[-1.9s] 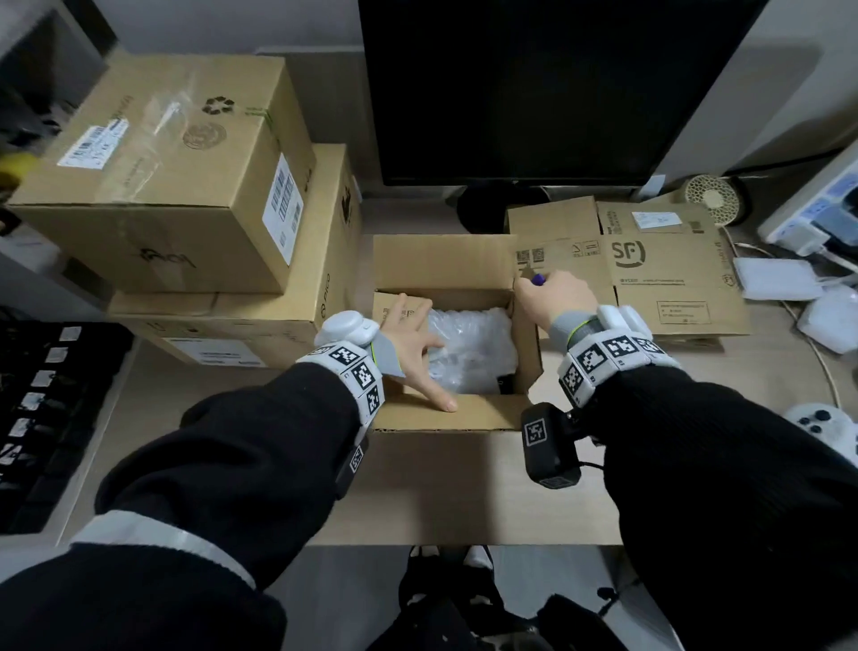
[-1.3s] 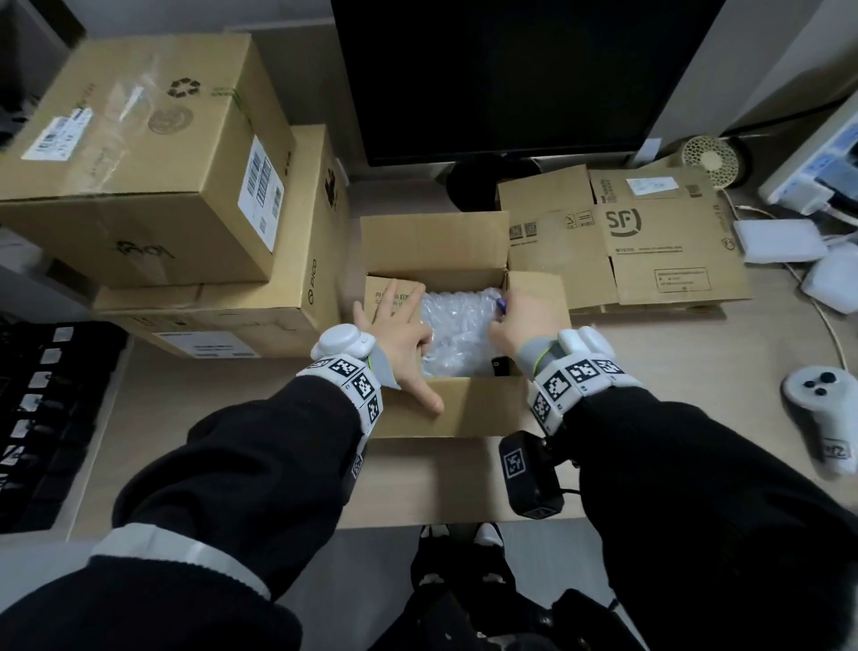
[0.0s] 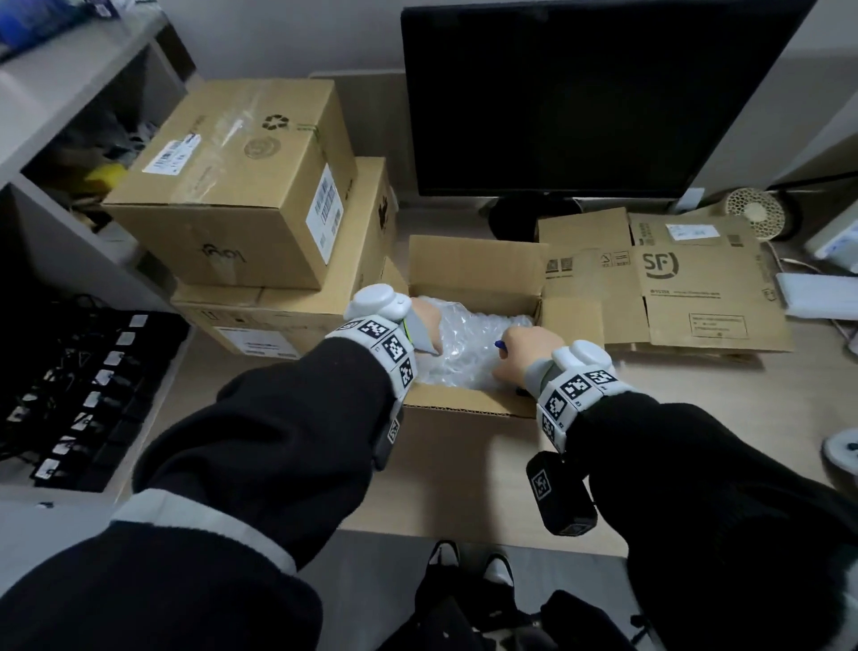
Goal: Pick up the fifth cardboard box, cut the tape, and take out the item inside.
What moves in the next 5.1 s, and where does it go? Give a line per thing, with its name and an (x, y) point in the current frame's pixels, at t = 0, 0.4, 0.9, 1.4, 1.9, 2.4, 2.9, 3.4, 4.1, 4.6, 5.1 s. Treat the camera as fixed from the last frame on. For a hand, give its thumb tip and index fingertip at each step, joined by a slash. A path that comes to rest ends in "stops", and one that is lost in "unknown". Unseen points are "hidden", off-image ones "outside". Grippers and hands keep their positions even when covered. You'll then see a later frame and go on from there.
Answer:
bubble-wrapped calculator: (466, 346) (474, 345) (474, 334) (474, 329) (475, 334) (474, 282) (342, 233) outside outside outside outside
blue craft knife: (501, 346) (510, 334) (514, 333) (519, 329) (515, 334) (552, 266) (487, 289) (216, 259) (32, 170) hidden hidden
left hand: (433, 342)/(426, 335) (468, 357)/(418, 309) (474, 352)/(415, 294) (477, 368)/(440, 300) (467, 380)/(457, 307) (449, 316)/(452, 238) (309, 263)/(312, 163) outside outside outside outside
right hand: (508, 358)/(515, 361) (513, 357)/(518, 341) (498, 357)/(509, 329) (506, 341)/(504, 338) (500, 339)/(515, 351) (499, 286)/(542, 264) (383, 226)/(417, 224) (77, 170)/(117, 169) outside outside outside

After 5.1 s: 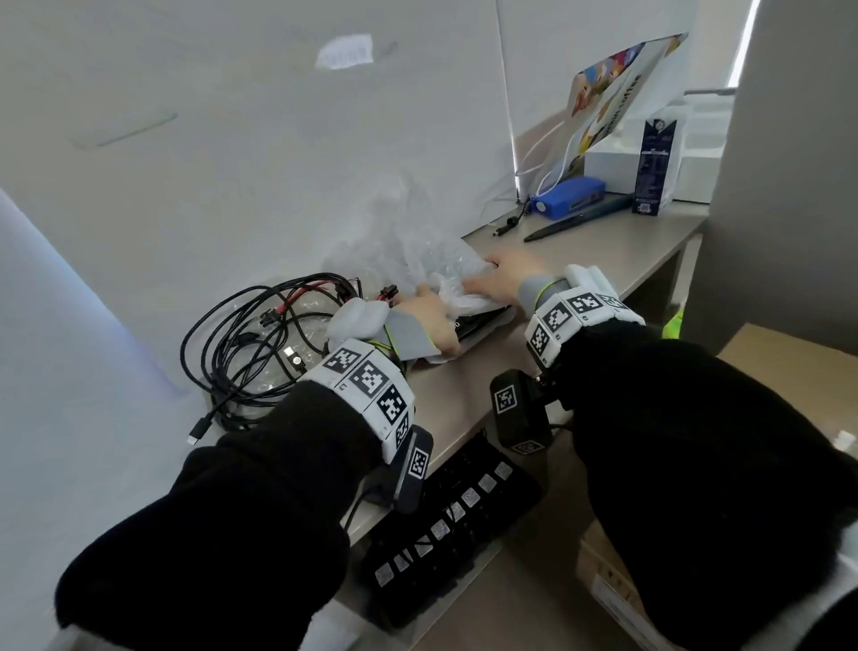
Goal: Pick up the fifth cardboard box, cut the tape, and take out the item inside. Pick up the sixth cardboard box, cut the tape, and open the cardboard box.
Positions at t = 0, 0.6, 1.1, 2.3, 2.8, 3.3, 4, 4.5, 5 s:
bubble-wrapped calculator: (429, 275) (420, 280) (451, 341) hidden hidden hidden hidden hidden hidden
blue craft knife: hidden (578, 264) outside hidden hidden outside outside hidden outside
left hand: (441, 349)/(422, 292) (512, 300)/(492, 245) outside outside unknown
right hand: (466, 283)/(477, 274) (547, 273)/(562, 287) outside outside unknown

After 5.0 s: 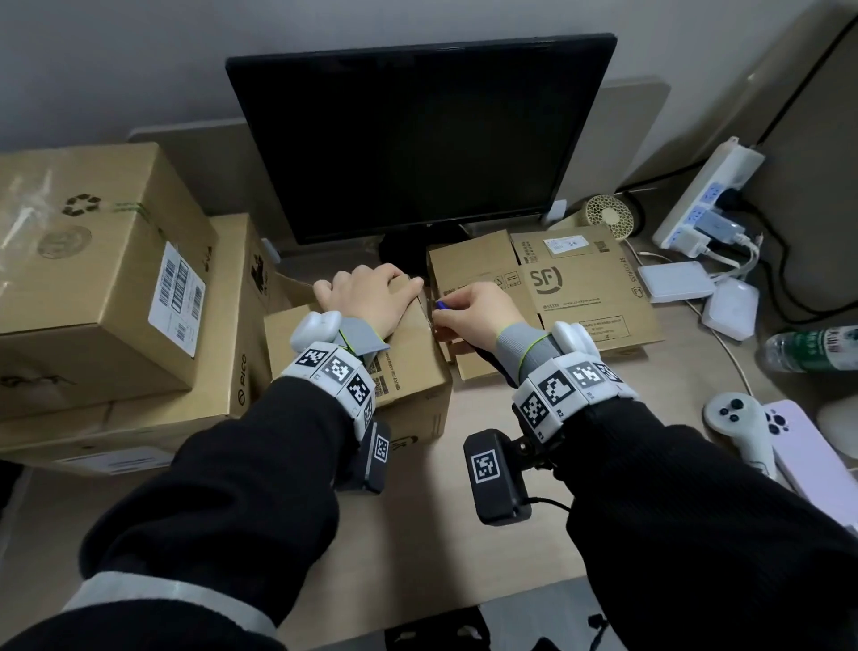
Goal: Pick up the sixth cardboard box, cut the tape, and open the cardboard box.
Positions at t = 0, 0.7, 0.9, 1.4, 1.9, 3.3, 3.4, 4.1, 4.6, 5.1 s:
small SF cardboard box: (402, 369) (405, 369) (408, 369) (415, 372) (418, 369) (414, 366) (412, 367) (411, 369) (408, 365) (375, 388)
blue craft knife: (444, 306) (437, 303) (432, 301) (425, 298) hidden (445, 320) (442, 319) (479, 355) (507, 383) (464, 351)
left hand: (418, 276)/(404, 283) (417, 276)/(404, 290) (417, 278)/(404, 292) (412, 277)/(401, 290) (416, 278)/(402, 290) (415, 278)/(403, 291) (416, 278)/(403, 293) (414, 276)/(403, 291) (416, 276)/(400, 288) (387, 305)/(370, 301)
right hand: (437, 312)/(429, 312) (440, 310)/(424, 301) (441, 307)/(418, 301) (441, 300)/(431, 306) (442, 304)/(434, 312) (448, 323)/(433, 325) (446, 321)/(432, 325) (453, 329)/(444, 335) (474, 352)/(449, 363) (475, 348)/(470, 330)

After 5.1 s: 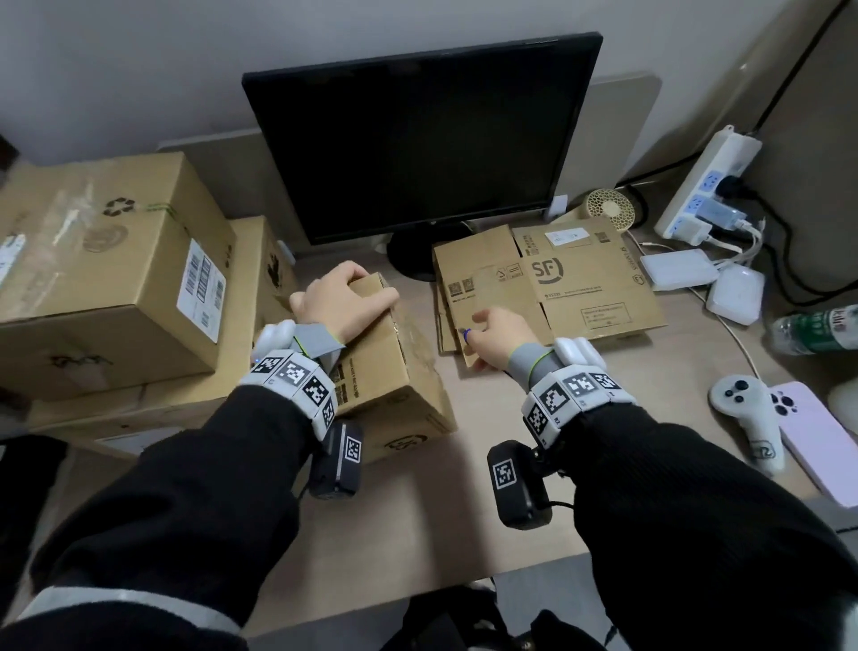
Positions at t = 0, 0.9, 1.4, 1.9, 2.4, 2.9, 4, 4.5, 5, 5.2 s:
small SF cardboard box: (382, 369) (418, 413) (421, 446) (427, 496) (427, 486) (431, 471) stops
blue craft knife: (466, 336) (505, 316) (515, 384) (496, 426) (492, 432) (493, 414) (487, 409) (495, 421) stops
left hand: (391, 291)/(376, 289) (382, 341)/(375, 333) (438, 358)/(425, 363) (440, 385)/(433, 402) (431, 358)/(428, 383) (427, 344)/(427, 373) (439, 369)/(437, 376) stops
right hand: (476, 331)/(472, 317) (503, 316)/(494, 320) (478, 337)/(474, 341) (456, 390)/(466, 391) (450, 400)/(455, 399) (453, 395)/(456, 392) (450, 393)/(449, 394) (461, 414)/(457, 414) stops

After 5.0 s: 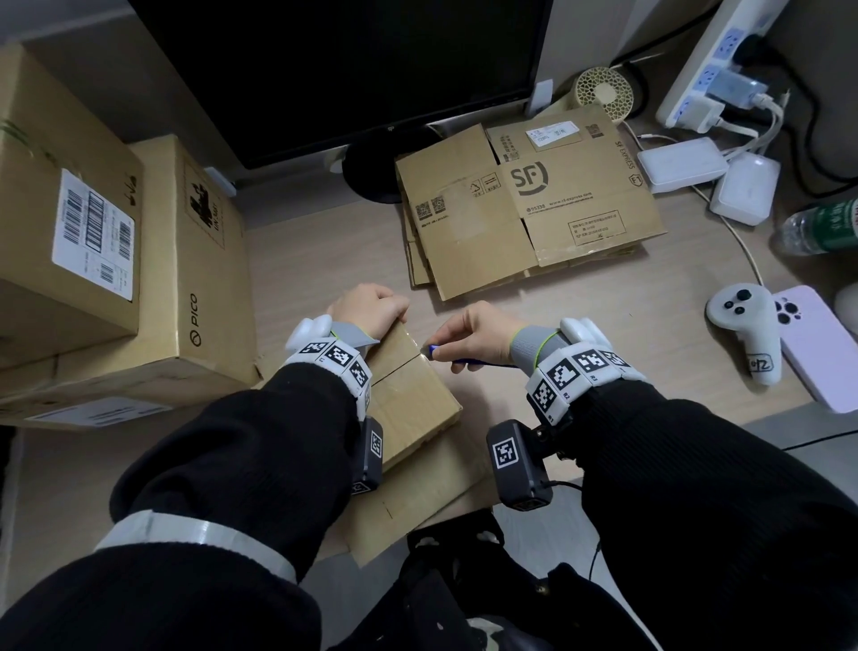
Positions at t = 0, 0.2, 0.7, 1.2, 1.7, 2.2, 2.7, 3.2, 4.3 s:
small SF cardboard box: (406, 413) (406, 411) (404, 410) (403, 408) (411, 394) (373, 378) (356, 358) (352, 354) (343, 359)
blue craft knife: (466, 360) (465, 360) (468, 365) (480, 376) (493, 365) (455, 305) (380, 266) (341, 277) (335, 291)
left hand: (404, 309)/(405, 321) (403, 309)/(404, 319) (401, 310)/(404, 318) (399, 309)/(402, 318) (396, 301)/(398, 308) (313, 290)/(320, 297) (322, 297)/(309, 289) (322, 293)/(314, 281) (322, 296)/(312, 293)
right hand: (432, 355)/(426, 353) (431, 355)/(424, 353) (432, 359)/(428, 356) (440, 370)/(434, 368) (459, 367)/(458, 367) (420, 335)/(448, 326) (373, 285)/(387, 280) (341, 285)/(356, 276) (337, 293)/(351, 299)

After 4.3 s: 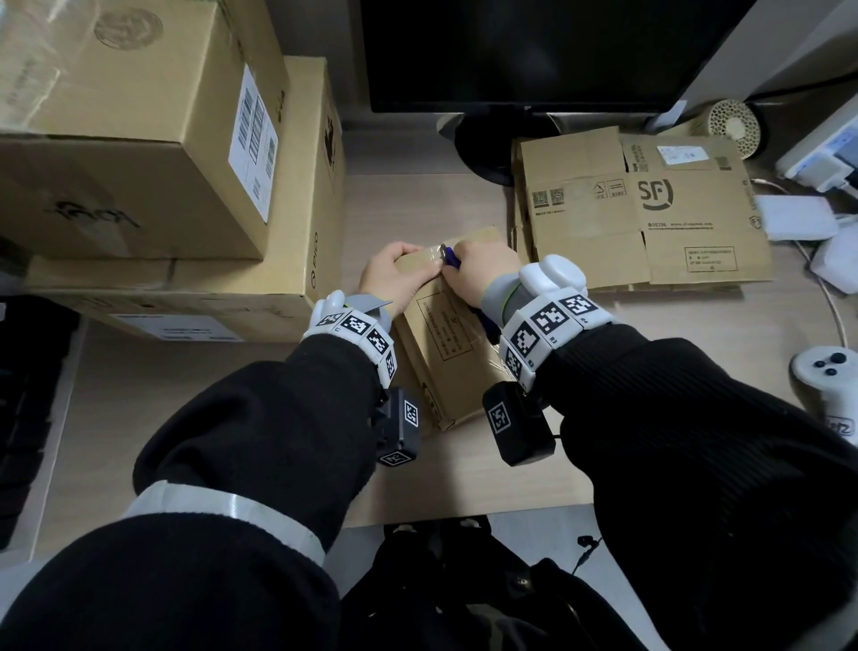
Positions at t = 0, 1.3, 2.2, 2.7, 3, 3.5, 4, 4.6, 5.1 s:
small SF cardboard box: (442, 329) (455, 325) (460, 340) (466, 333) (473, 329) (479, 332) (484, 337) (485, 336) (480, 350)
blue craft knife: (452, 259) (470, 293) (487, 330) (511, 371) (546, 409) (579, 365) (517, 322) (519, 336) (520, 325)
left hand: (440, 261)/(427, 255) (439, 259)/(425, 252) (451, 298)/(461, 260) (442, 303)/(459, 262) (443, 299)/(458, 259) (453, 302)/(461, 260) (483, 319)/(448, 250) (485, 320)/(442, 255) (449, 304)/(407, 244)
right hand: (457, 261)/(463, 271) (467, 294)/(484, 312) (491, 330)/(501, 346) (511, 379)/(536, 397) (526, 392)/(551, 412) (559, 333)/(568, 357) (518, 334)/(528, 336) (517, 344)/(522, 342) (517, 345)/(528, 349)

